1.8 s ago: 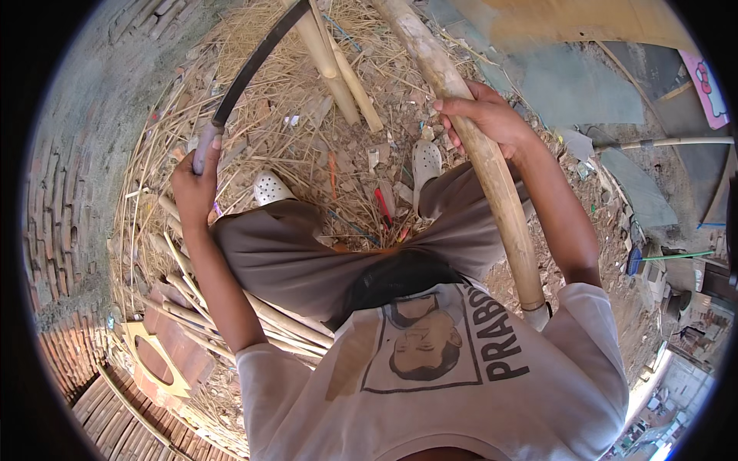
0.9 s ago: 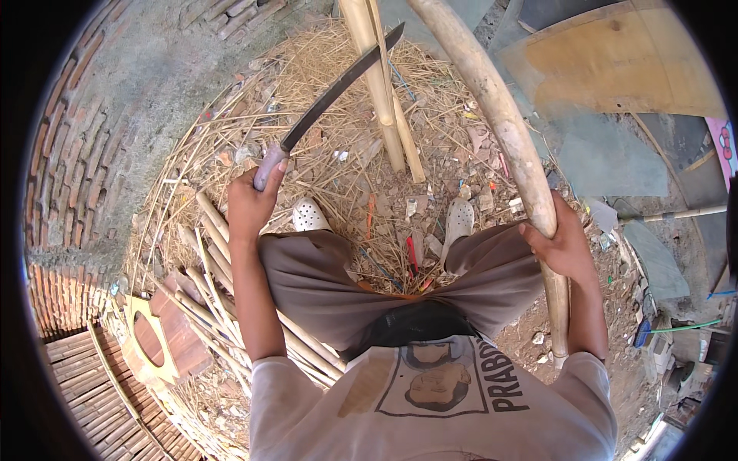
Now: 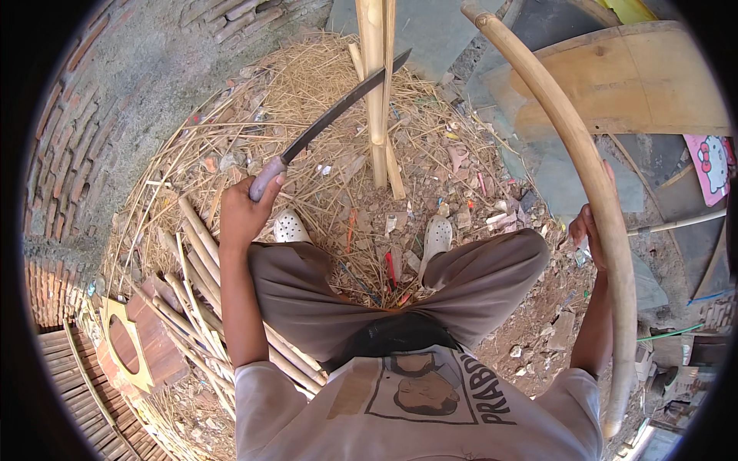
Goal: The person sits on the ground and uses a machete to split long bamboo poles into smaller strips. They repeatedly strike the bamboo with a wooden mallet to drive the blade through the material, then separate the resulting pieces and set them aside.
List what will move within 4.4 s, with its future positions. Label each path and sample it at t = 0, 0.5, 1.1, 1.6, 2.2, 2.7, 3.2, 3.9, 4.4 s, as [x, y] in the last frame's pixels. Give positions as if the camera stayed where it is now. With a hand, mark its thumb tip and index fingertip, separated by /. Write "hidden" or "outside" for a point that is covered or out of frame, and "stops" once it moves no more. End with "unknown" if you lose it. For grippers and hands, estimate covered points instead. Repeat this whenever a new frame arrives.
machete with pale purple handle: [323, 122] [317, 118] [326, 103] [327, 119] [333, 127] [337, 129] [334, 144] [330, 159] [328, 166]
round bamboo pole mallet: [600, 190] [533, 227] [521, 166] [503, 193] [517, 174] [515, 161] [538, 168] [584, 152] [590, 150]
wide split bamboo length: [375, 81] [375, 81] [375, 81] [375, 81] [393, 62] [395, 69] [397, 66] [396, 80] [390, 90]
thin bamboo strip: hidden hidden hidden [396, 51] [408, 55] [412, 62] [419, 65] [418, 76] [416, 81]
left hand: [281, 179]/[264, 195] [275, 174]/[258, 193] [283, 157]/[265, 176] [285, 172]/[267, 188] [284, 181]/[268, 192] [285, 185]/[268, 197] [290, 191]/[270, 199] [296, 199]/[273, 209] [300, 201]/[275, 213]
right hand: [596, 206]/[600, 165] [545, 269]/[524, 227] [509, 127]/[519, 109] [499, 246]/[503, 233] [509, 248]/[488, 227] [499, 218]/[503, 207] [528, 194]/[529, 186] [555, 182]/[556, 179] [560, 176]/[566, 173]

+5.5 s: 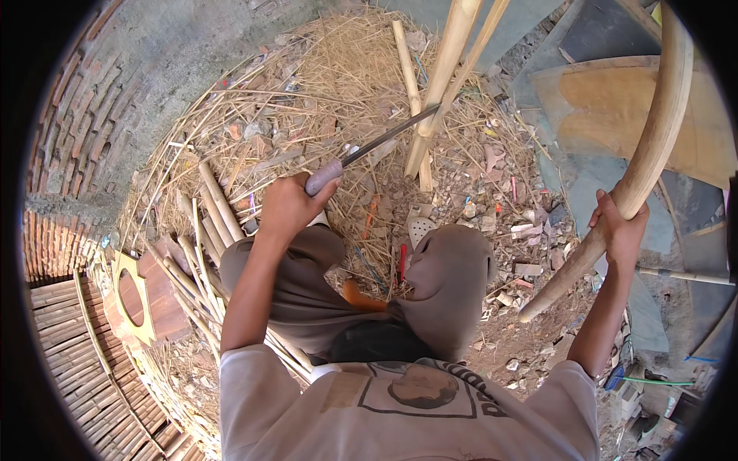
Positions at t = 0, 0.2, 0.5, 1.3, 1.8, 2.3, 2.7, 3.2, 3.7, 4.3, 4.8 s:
machete with pale purple handle: [369, 148] [374, 155] [372, 157] [369, 159] [369, 163] [359, 168] [365, 169] [369, 175] [370, 187] [398, 186] [418, 214]
round bamboo pole mallet: [643, 173] [509, 228] [666, 214] [496, 235] [503, 211] [612, 184] [610, 184] [534, 208] [475, 248] hidden hidden
wide split bamboo length: [443, 75] [459, 74] [448, 81] [442, 81] [443, 88] [429, 91] [433, 93] [435, 88] [427, 77] [386, 64] [366, 59]
thin bamboo strip: [467, 67] [492, 68] [478, 74] [465, 78] [469, 85] [456, 85] [457, 88] [461, 87] [464, 74] [404, 63] [385, 55]
left hand: [337, 184]/[308, 190] [343, 188]/[317, 194] [339, 192]/[313, 196] [336, 193]/[310, 199] [338, 194]/[311, 200] [333, 200]/[308, 206] [338, 203]/[313, 208] [345, 208]/[319, 216] [347, 209]/[321, 219] [404, 230]/[391, 235] [435, 261]/[421, 241]
right hand: [599, 195]/[605, 195] [498, 244]/[504, 227] [623, 208]/[628, 202] [489, 247]/[492, 236] [490, 227]/[495, 221] [573, 186]/[578, 180] [579, 216]/[582, 203] [521, 224]/[524, 214] [466, 248]/[468, 241] [509, 295]/[514, 291] [411, 223]/[413, 227]

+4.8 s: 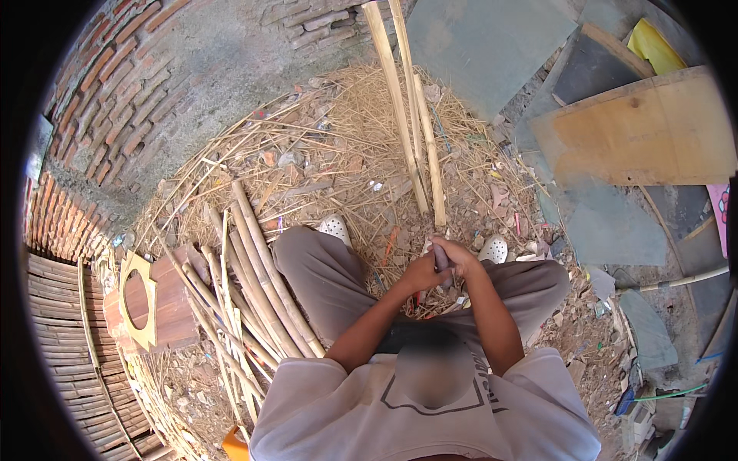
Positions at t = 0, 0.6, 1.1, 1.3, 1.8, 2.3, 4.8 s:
machete with pale purple handle: [436, 236] [454, 229] [459, 226] [451, 224] [534, 148] [522, 158] [534, 153]
wide split bamboo length: [397, 104] [386, 123] [380, 123] [363, 111] [437, 109] [461, 122] [492, 115]
thin bamboo strip: [412, 101] [397, 121] [458, 131] stops
left hand: [451, 274]/[438, 260] [389, 69]/[388, 66] [374, 68]/[382, 70] [353, 60]/[365, 65] [448, 85]/[458, 92] [457, 90]/[482, 111] unknown
right hand: [430, 243]/[430, 249] [463, 250]/[472, 252] [470, 267]/[471, 271] [456, 266]/[460, 270] [506, 257]/[511, 259] [504, 276]/[509, 276] [522, 263]/[533, 265]

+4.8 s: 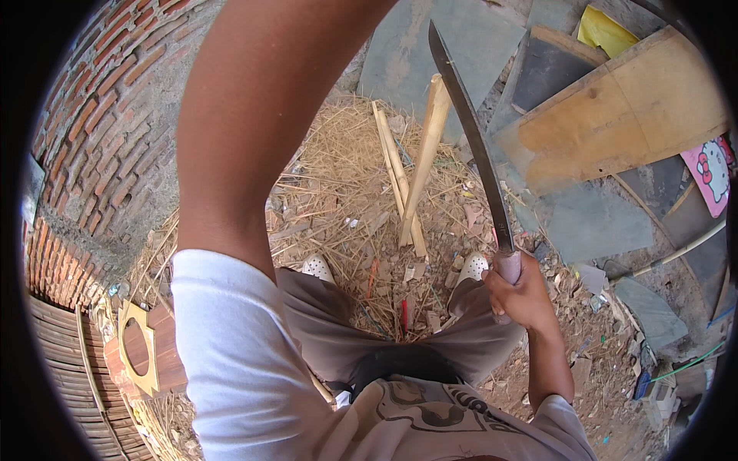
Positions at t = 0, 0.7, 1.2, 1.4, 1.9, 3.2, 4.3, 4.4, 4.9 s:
machete with pale purple handle: [484, 171] [431, 166] [379, 130] [362, 115] [357, 107] [373, 110] [361, 145] [363, 146] [400, 189]
round bamboo pole mallet: hidden hidden hidden hidden [525, 296] hidden [651, 208] [596, 195] [520, 310]
right hand: [487, 275]/[498, 276] [425, 231]/[403, 233] [561, 257]/[561, 252] [503, 337]/[520, 337] [511, 317]/[523, 311] unknown

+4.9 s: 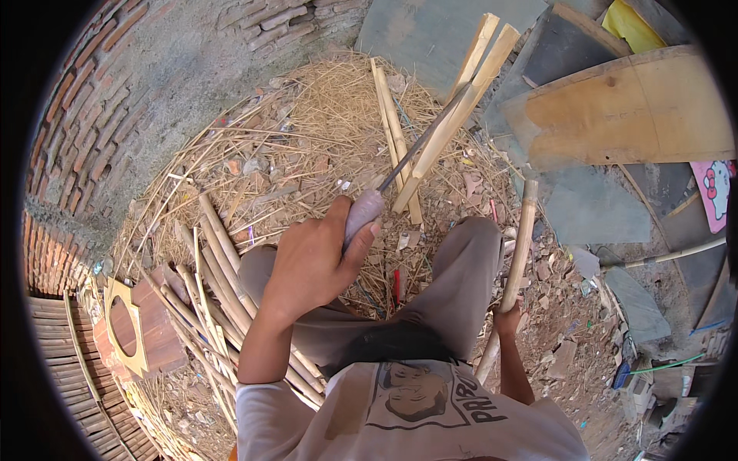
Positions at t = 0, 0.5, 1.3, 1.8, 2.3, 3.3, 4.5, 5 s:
machete with pale purple handle: [406, 159] [436, 179] [438, 142] [482, 149] [463, 167] [434, 175] [356, 152] [348, 131]
wide split bamboo length: [450, 121] [434, 104] [386, 119] [407, 124] [410, 147] [384, 135] [408, 104] [399, 105]
left hand: [372, 230]/[347, 218] [447, 247]/[433, 243] [352, 107]/[308, 40] [444, 13]/[432, 7] [445, 15]/[441, 9] [410, 10]/outside [318, 208]/[297, 209] [301, 180]/[290, 181]
right hand: [496, 306]/[508, 299] [488, 314]/[499, 313] [503, 202]/[506, 181] [533, 194]/[530, 185] [511, 208]/[513, 187] [468, 224]/[472, 212] [561, 262]/[567, 258] [462, 335]/[469, 335]

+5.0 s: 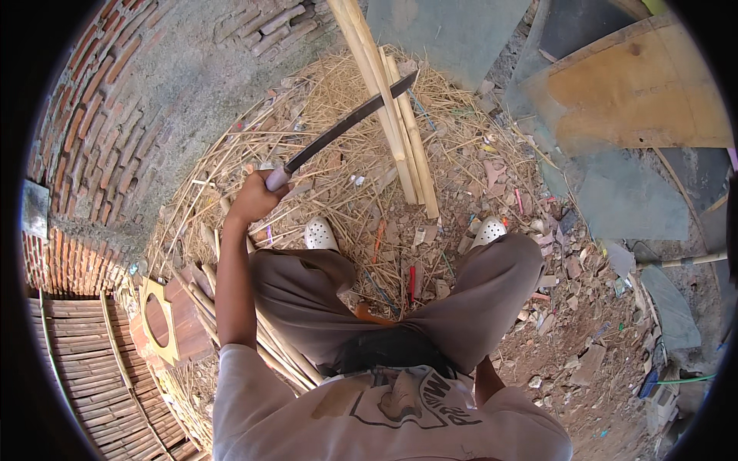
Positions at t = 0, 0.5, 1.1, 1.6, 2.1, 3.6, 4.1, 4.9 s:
machete with pale purple handle: [334, 133] [340, 139] [341, 159] [348, 168] [350, 181] [369, 192] [371, 162] [370, 176]
round bamboo pole mallet: hidden [620, 216] [606, 159] [620, 167] [613, 178] [614, 210] [513, 190] [637, 175]
wide split bamboo length: [382, 98] [387, 91] [403, 92] [414, 105] [417, 102] [432, 113] [439, 92] [435, 109]
left hand: [290, 187]/[281, 189] [290, 192]/[284, 192] [294, 204]/[289, 206] [304, 203]/[296, 207] [314, 210]/[308, 217] [332, 235]/[331, 231] [328, 192]/[326, 190] [331, 209]/[329, 209]
right hand: [485, 334]/[493, 334] [585, 278]/[597, 256] [561, 232]/[568, 216] [554, 259]/[565, 242] [553, 256]/[559, 232] [586, 242]/[598, 216] [530, 241]/[540, 220] [581, 211]/[589, 196]

